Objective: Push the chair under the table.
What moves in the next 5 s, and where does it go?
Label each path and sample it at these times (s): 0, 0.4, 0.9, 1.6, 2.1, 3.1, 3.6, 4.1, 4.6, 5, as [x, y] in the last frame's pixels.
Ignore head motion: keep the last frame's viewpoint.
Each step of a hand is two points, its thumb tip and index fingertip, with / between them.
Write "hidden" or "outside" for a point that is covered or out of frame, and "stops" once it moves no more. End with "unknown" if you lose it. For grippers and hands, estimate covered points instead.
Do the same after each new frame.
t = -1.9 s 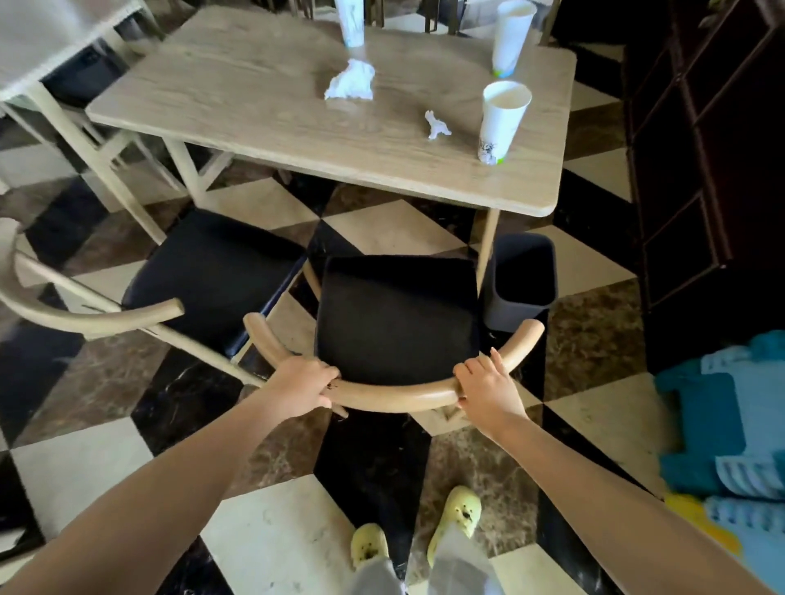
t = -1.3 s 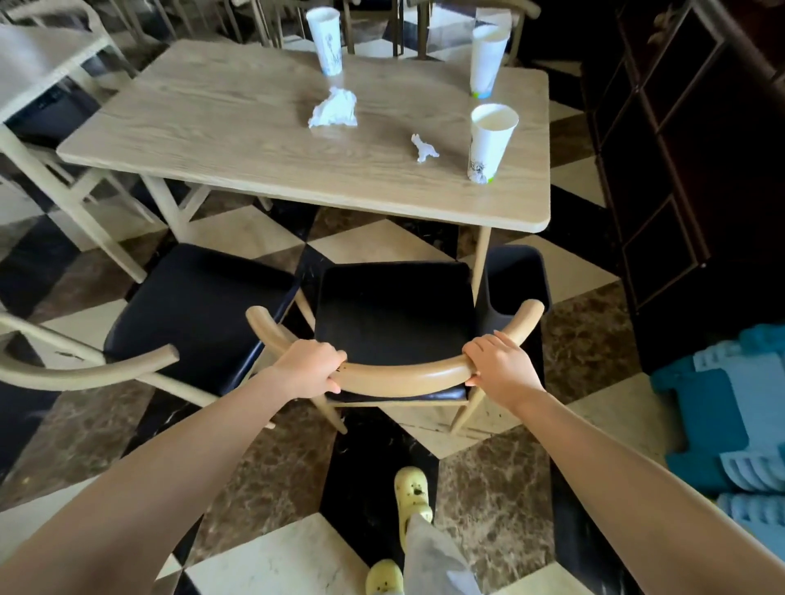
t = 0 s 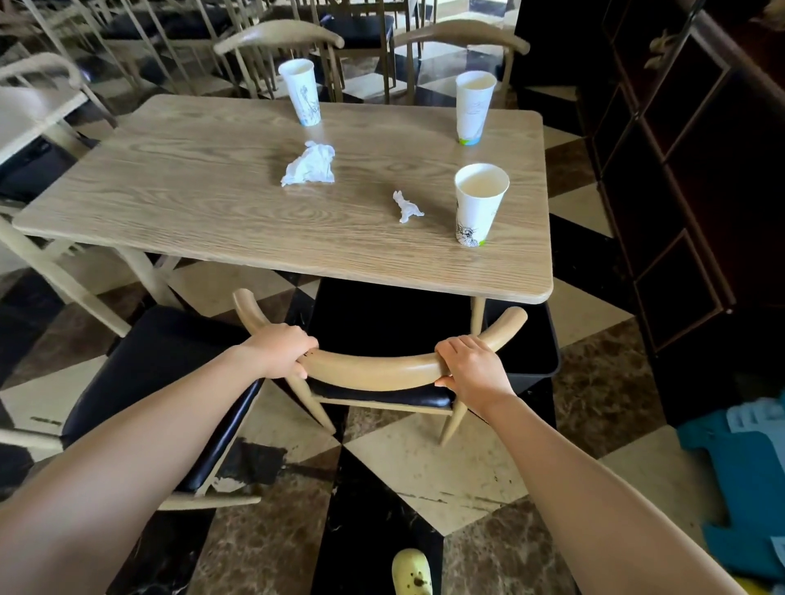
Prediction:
wooden chair with black seat: [386, 343] [382, 340] [376, 341] [383, 350] [376, 342] [370, 349] stops
wooden chair with black seat: [153, 393] [153, 393] [153, 393] [153, 393] [153, 393] [153, 393] [148, 400] [138, 405] [120, 402] [124, 373]
left hand: [306, 371]/[310, 351] [294, 356]/[298, 339] [287, 360]/[295, 343] [304, 375]/[312, 348] [278, 369]/[297, 335] outside/[27, 501] outside outside outside outside
right hand: [443, 393]/[446, 362] [425, 384]/[430, 355] [423, 386]/[425, 357] [422, 384]/[423, 360] [401, 377]/[415, 350] [82, 544]/[133, 513] outside outside/[10, 498] outside/[12, 493] [53, 454]/[60, 443]

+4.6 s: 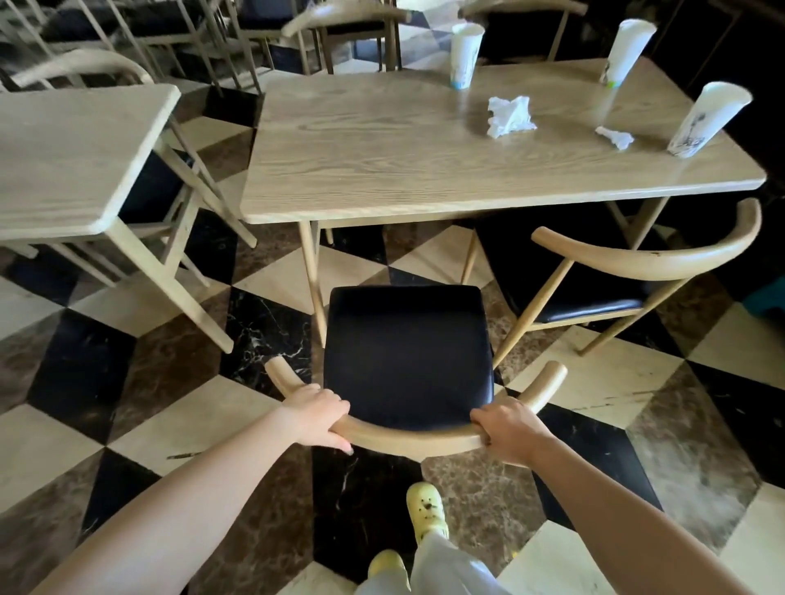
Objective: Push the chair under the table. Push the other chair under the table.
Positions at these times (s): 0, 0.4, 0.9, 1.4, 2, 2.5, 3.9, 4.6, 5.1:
wooden chair with black seat: [408, 366] [410, 335] [405, 285] [414, 271] [418, 261] [419, 263] [506, 297] hidden hidden
left hand: [353, 443]/[335, 416] [366, 384]/[351, 359] [363, 306]/[354, 285] [368, 295]/[358, 275] [371, 284]/[360, 267] [368, 290]/[358, 272] outside/[764, 295] outside outside
right hand: [486, 431]/[480, 422] [498, 380]/[488, 374] [481, 310]/[473, 305] [480, 277]/[470, 277] [478, 269]/[468, 266] [475, 275]/[465, 269] outside outside outside

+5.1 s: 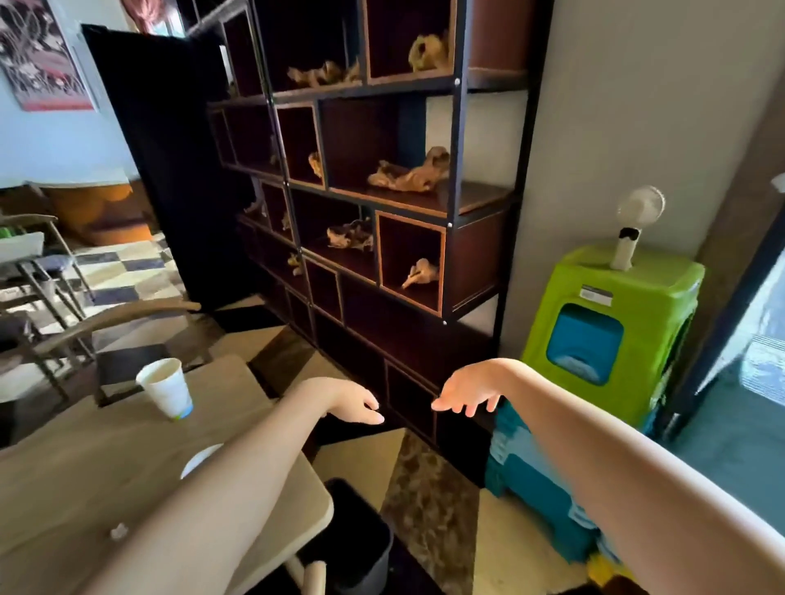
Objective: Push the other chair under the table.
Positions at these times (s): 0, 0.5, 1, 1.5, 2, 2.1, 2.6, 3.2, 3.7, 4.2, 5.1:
wooden chair with black seat: [129, 337] [129, 337] [129, 337] [129, 337] [129, 337] [129, 337] [154, 343] [152, 339] [140, 342] stops
left hand: [384, 414]/[378, 402] [374, 364]/[363, 370] [345, 373]/[342, 383] [330, 370]/[327, 380] [286, 333]/[285, 342] [268, 326]/[267, 335] [197, 303]/[200, 312] [161, 305]/[159, 315] [148, 309]/[156, 313] stops
right hand: [431, 403]/[444, 405] [401, 349]/[409, 355] [373, 355]/[375, 360] [345, 347]/[350, 352] [293, 321]/[301, 320] [278, 317]/[286, 319] [192, 286]/[198, 283] [133, 290]/[122, 298] [120, 309]/[122, 317] [119, 313]/[124, 319] [120, 317]/[123, 321]

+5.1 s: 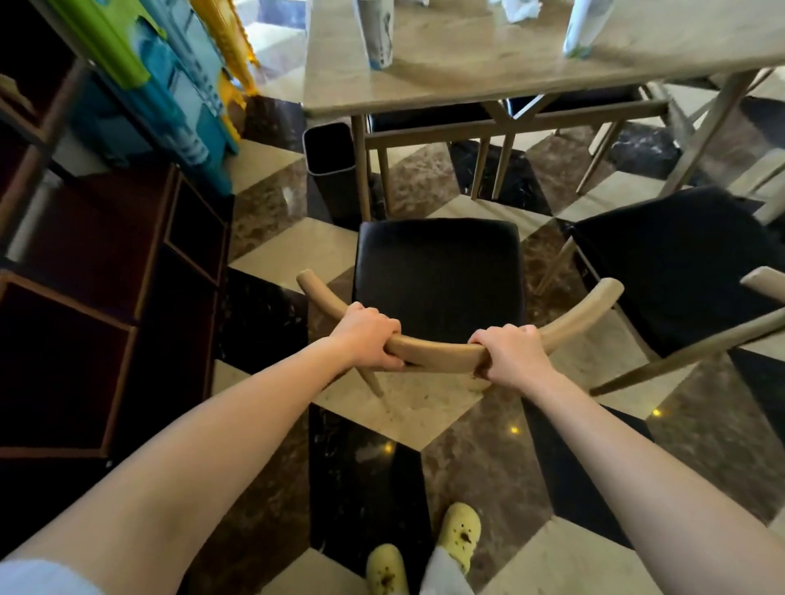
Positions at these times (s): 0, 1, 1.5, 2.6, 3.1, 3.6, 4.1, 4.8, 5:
wooden chair with black seat: [439, 292] [438, 300] [437, 275] [447, 198] [450, 187] stops
left hand: [406, 359]/[397, 341] [403, 355]/[399, 332] [398, 313]/[396, 293] [429, 191]/[424, 175] [441, 177]/[436, 161] [443, 173]/[438, 143] [449, 221]/[440, 190] [737, 373]/[689, 309] outside
right hand: [474, 361]/[466, 344] [482, 373]/[482, 347] [471, 322]/[469, 298] [495, 192]/[491, 170] [506, 174]/[502, 155] [507, 177]/[508, 131] [500, 236]/[510, 207] outside outside

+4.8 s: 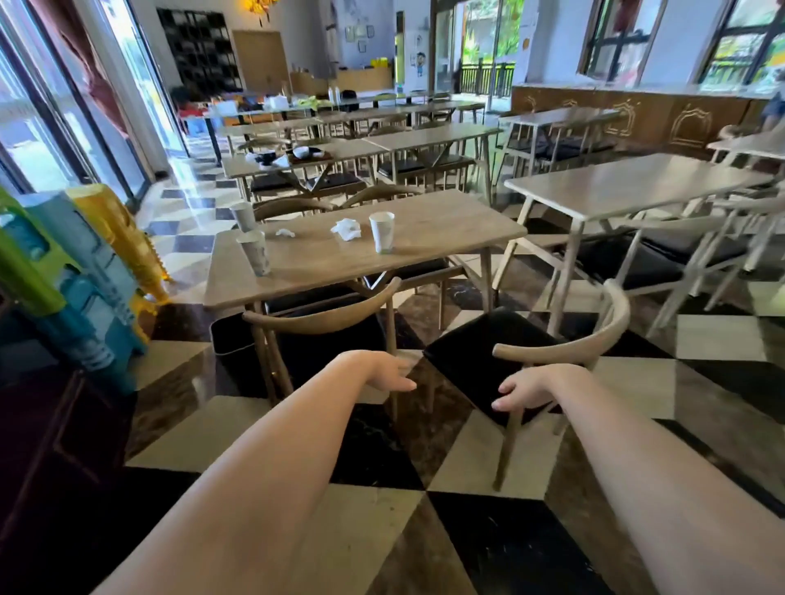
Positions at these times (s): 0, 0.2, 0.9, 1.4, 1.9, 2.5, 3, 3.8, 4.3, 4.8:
wooden chair with black seat: [509, 362] [509, 362] [509, 362] [499, 372] [499, 371] [495, 364] [476, 348] [459, 326] [451, 319] [450, 314]
left hand: [416, 383]/[407, 364] [482, 368]/[467, 350] [591, 339]/[578, 338] [581, 356]/[569, 357] [587, 359]/[571, 358] [552, 342]/[545, 334] [507, 321]/[500, 312] [474, 296]/[469, 289] [460, 294]/[456, 287] [456, 289]/[453, 282]
right hand: [491, 402]/[500, 390] [557, 398]/[562, 399] [630, 335]/[629, 343] [606, 345]/[591, 343] [609, 342]/[596, 342] [615, 312]/[603, 309] [573, 299]/[562, 293] [535, 273]/[524, 270] [519, 274]/[509, 269] [514, 269]/[503, 266]

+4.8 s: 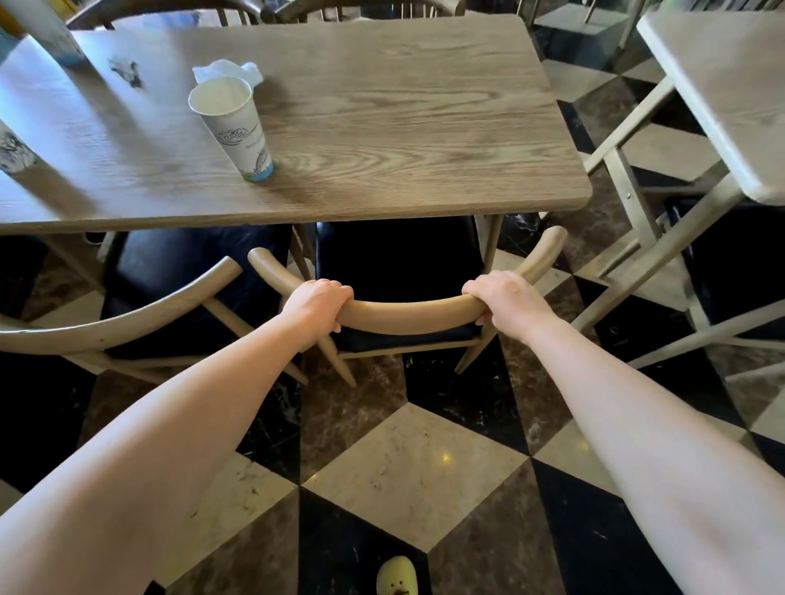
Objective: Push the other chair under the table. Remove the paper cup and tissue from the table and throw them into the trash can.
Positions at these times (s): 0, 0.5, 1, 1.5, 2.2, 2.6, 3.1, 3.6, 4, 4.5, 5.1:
white paper cup: [234, 129] [234, 129] [234, 129] [234, 129] [234, 129] [234, 129] [230, 121] [158, 110] outside outside outside
white paper cup: [12, 150] [12, 150] [12, 150] [12, 150] [12, 150] [12, 150] [12, 150] [12, 150] [12, 150] [12, 150] outside
left hand: [339, 321]/[347, 297] [342, 337]/[335, 281] [396, 437]/[382, 388] [340, 558]/[325, 521] [149, 321]/[159, 317] [170, 213]/[164, 186] [189, 198]/[177, 169] [147, 214]/[154, 184] outside outside outside
right hand: [485, 314]/[467, 295] [492, 328]/[482, 273] [456, 422]/[466, 389] [438, 525]/[458, 462] [239, 285]/[275, 273] [189, 139]/[204, 105] [212, 121]/[204, 69] [134, 111]/[128, 54] outside outside outside

